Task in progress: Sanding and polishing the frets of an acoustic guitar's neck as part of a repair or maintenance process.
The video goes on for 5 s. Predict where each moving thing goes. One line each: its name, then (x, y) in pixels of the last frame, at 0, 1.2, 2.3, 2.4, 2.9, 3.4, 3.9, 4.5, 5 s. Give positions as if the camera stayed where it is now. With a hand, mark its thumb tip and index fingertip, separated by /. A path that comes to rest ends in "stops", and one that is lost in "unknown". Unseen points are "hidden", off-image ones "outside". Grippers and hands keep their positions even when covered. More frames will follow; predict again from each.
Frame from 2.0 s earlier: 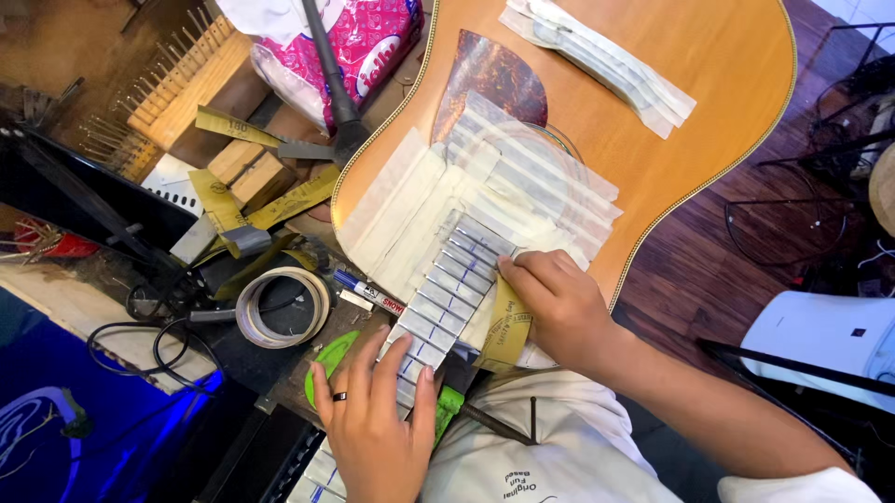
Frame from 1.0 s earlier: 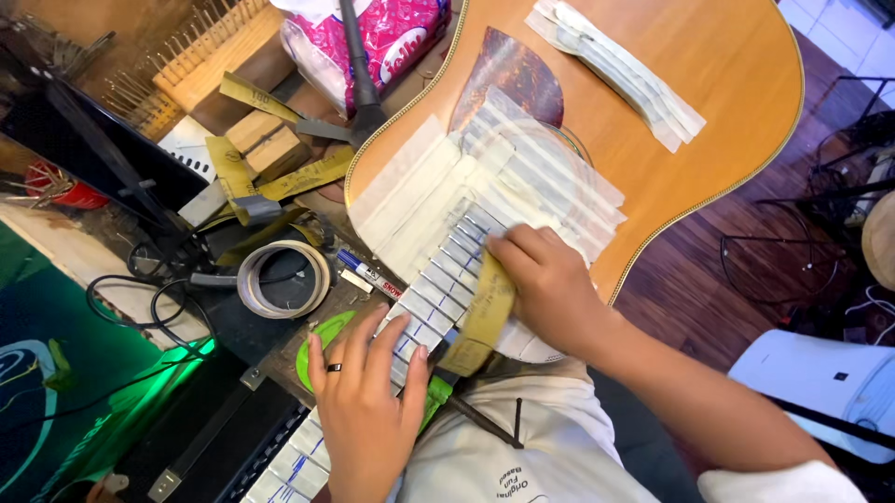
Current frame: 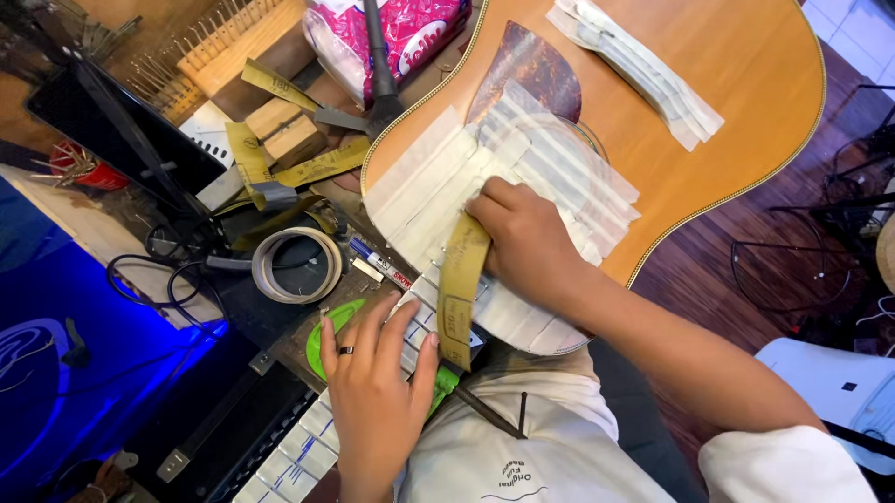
yellow-backed 600-grit sandpaper strip: (459, 286) (500, 306) (527, 309) (531, 307) (455, 273) (473, 278) (495, 298) (498, 307) (533, 312)
right hand: (484, 229)/(477, 221) (516, 256)/(508, 239) (516, 265)/(521, 246) (516, 265)/(520, 248) (468, 222)/(462, 210) (473, 230)/(470, 218) (497, 252)/(498, 235) (528, 267)/(517, 253) (520, 267)/(526, 247)

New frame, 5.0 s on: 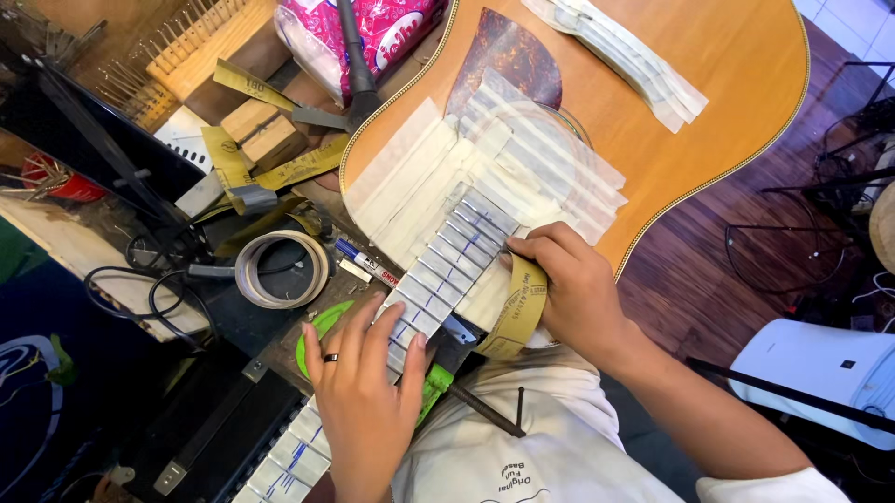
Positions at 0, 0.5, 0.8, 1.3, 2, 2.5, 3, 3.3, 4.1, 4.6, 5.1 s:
yellow-backed 600-grit sandpaper strip: (520, 307) (440, 274) (519, 341) (543, 428) (581, 487) outside outside outside outside outside outside
left hand: (419, 338)/(401, 310) (419, 338)/(402, 310) (418, 340)/(402, 312) (422, 340)/(409, 319) (446, 408)/(410, 380) (430, 438)/(394, 415) (444, 468)/(411, 454) (440, 489)/(407, 475) (442, 478)/(413, 455) (445, 481)/(423, 459) outside
right hand: (505, 262)/(510, 241) (457, 224)/(449, 216) (516, 283)/(516, 274) (500, 346)/(500, 333) (467, 419)/(449, 409) (452, 479)/(441, 445) (451, 477)/(449, 466) (444, 488)/(443, 484) outside outside outside/(434, 482)

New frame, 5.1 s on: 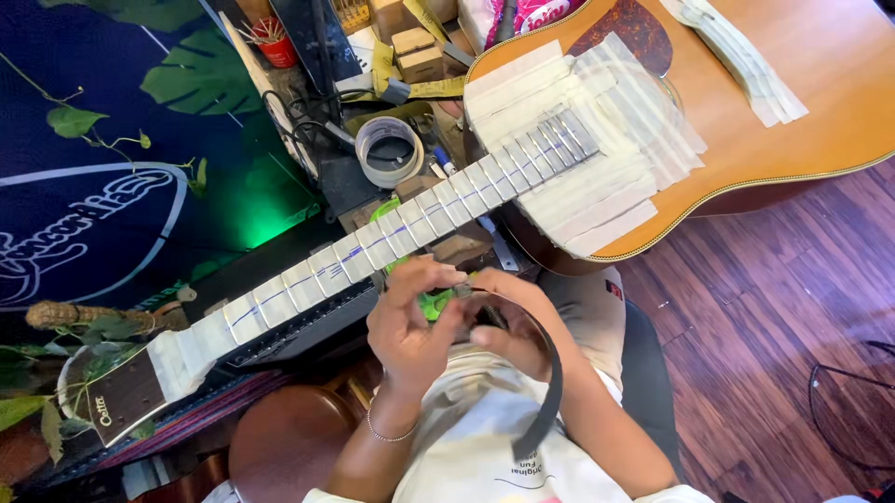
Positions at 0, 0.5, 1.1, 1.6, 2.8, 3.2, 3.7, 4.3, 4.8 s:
yellow-backed 600-grit sandpaper strip: (552, 361) (537, 305) (589, 313) (599, 326) (648, 223) (689, 198) (733, 154) (687, 124) (668, 127)
left hand: (466, 298)/(445, 278) (482, 368)/(497, 362) (471, 323)/(465, 293) (477, 309)/(478, 288) (562, 229)/(563, 220) (582, 208)/(578, 171) (534, 161)/(515, 121) (517, 174)/(509, 145) (509, 159)/(504, 136)
right hand: (464, 334)/(458, 300) (561, 321)/(508, 300) (511, 297)/(493, 302) (501, 296)/(481, 290) (571, 232)/(573, 234) (595, 197)/(591, 194) (592, 163)/(598, 149) (569, 156)/(577, 142) (573, 162)/(581, 154)

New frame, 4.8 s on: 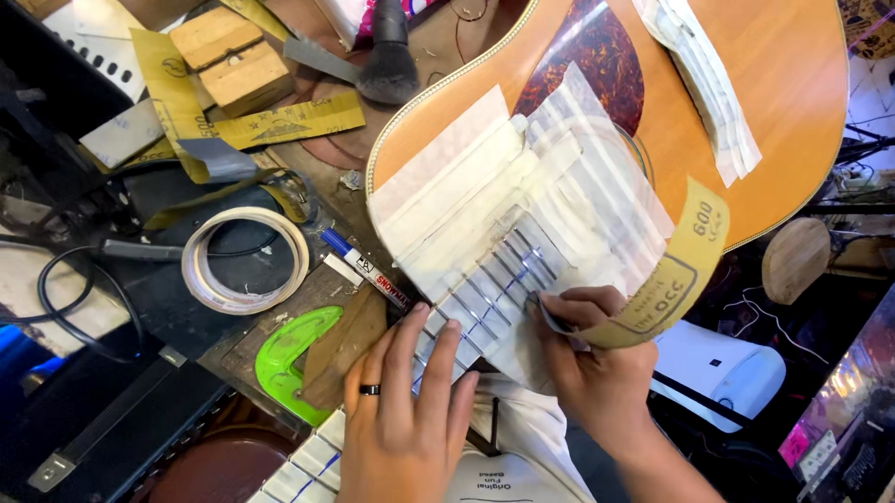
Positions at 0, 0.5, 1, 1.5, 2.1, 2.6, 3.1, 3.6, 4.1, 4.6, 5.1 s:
yellow-backed 600-grit sandpaper strip: (663, 291) (633, 274) (647, 273) (631, 250) (604, 236) (604, 236) (616, 257) (607, 241) (612, 244) (602, 243) (597, 242)
left hand: (473, 370)/(455, 326) (473, 373)/(454, 331) (478, 377)/(457, 333) (479, 377)/(456, 335) (485, 379)/(462, 336) (486, 378)/(465, 335) stops

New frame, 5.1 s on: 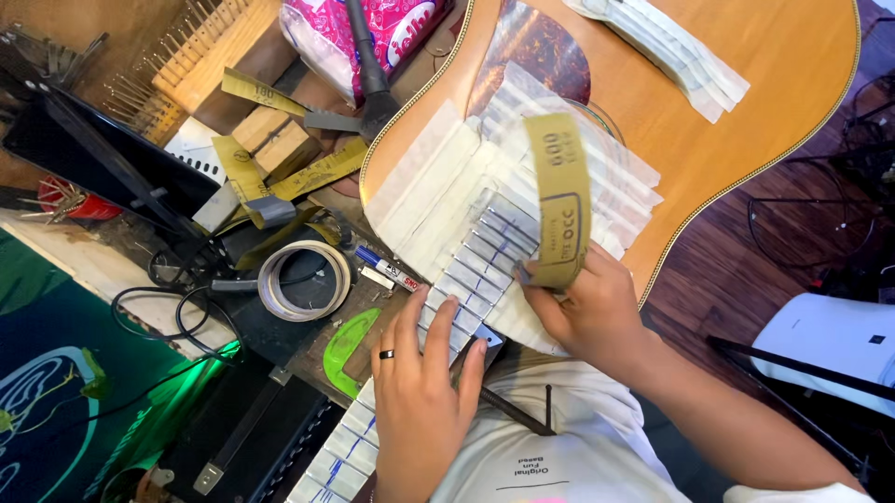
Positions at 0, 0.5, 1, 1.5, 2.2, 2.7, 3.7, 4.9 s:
yellow-backed 600-grit sandpaper strip: (562, 203) (547, 213) (538, 209) (552, 201) (500, 155) (506, 154) (529, 169) (710, 273)
left hand: (480, 339)/(454, 301) (481, 339)/(455, 304) (479, 339)/(454, 302) (481, 338)/(455, 301) (478, 335)/(452, 298) (478, 333)/(452, 296) (481, 342)/(455, 305) (490, 351)/(472, 321)
right hand: (525, 275)/(528, 268) (525, 273)/(536, 278) (530, 277)/(522, 268) (525, 272)/(532, 269) (479, 237)/(489, 238) (479, 240)/(494, 243) (497, 258)/(503, 256) (587, 314)/(591, 314)

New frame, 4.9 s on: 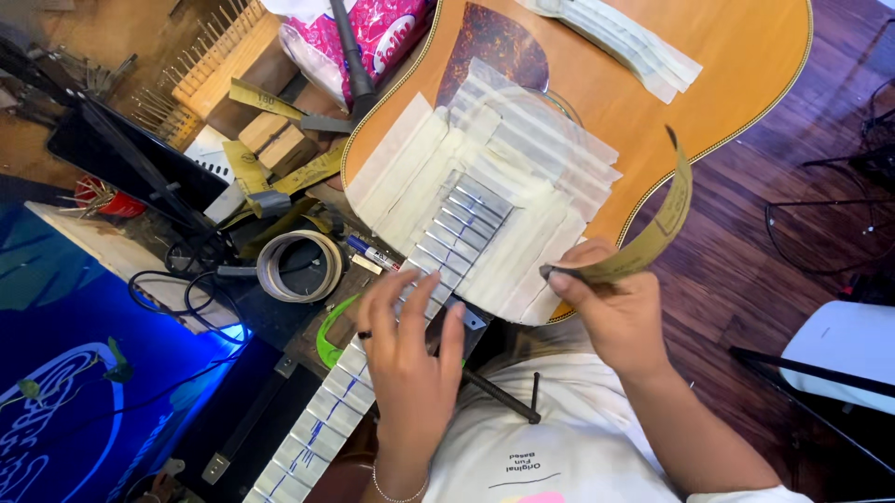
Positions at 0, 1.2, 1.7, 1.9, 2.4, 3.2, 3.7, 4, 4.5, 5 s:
yellow-backed 600-grit sandpaper strip: (661, 231) (618, 199) (596, 195) (580, 189) (568, 184) (541, 170) (525, 158) (475, 128) stops
left hand: (454, 304)/(437, 277) (425, 333)/(418, 313) (422, 330)/(409, 302) stops
right hand: (551, 277)/(556, 277) (516, 257)/(515, 243) (487, 242)/(489, 231) (484, 237)/(486, 228) (477, 235)/(481, 227) (468, 232)/(481, 228) (470, 229)/(477, 223) (442, 208)/(461, 214) (442, 205)/(467, 215) (446, 209)/(470, 219)

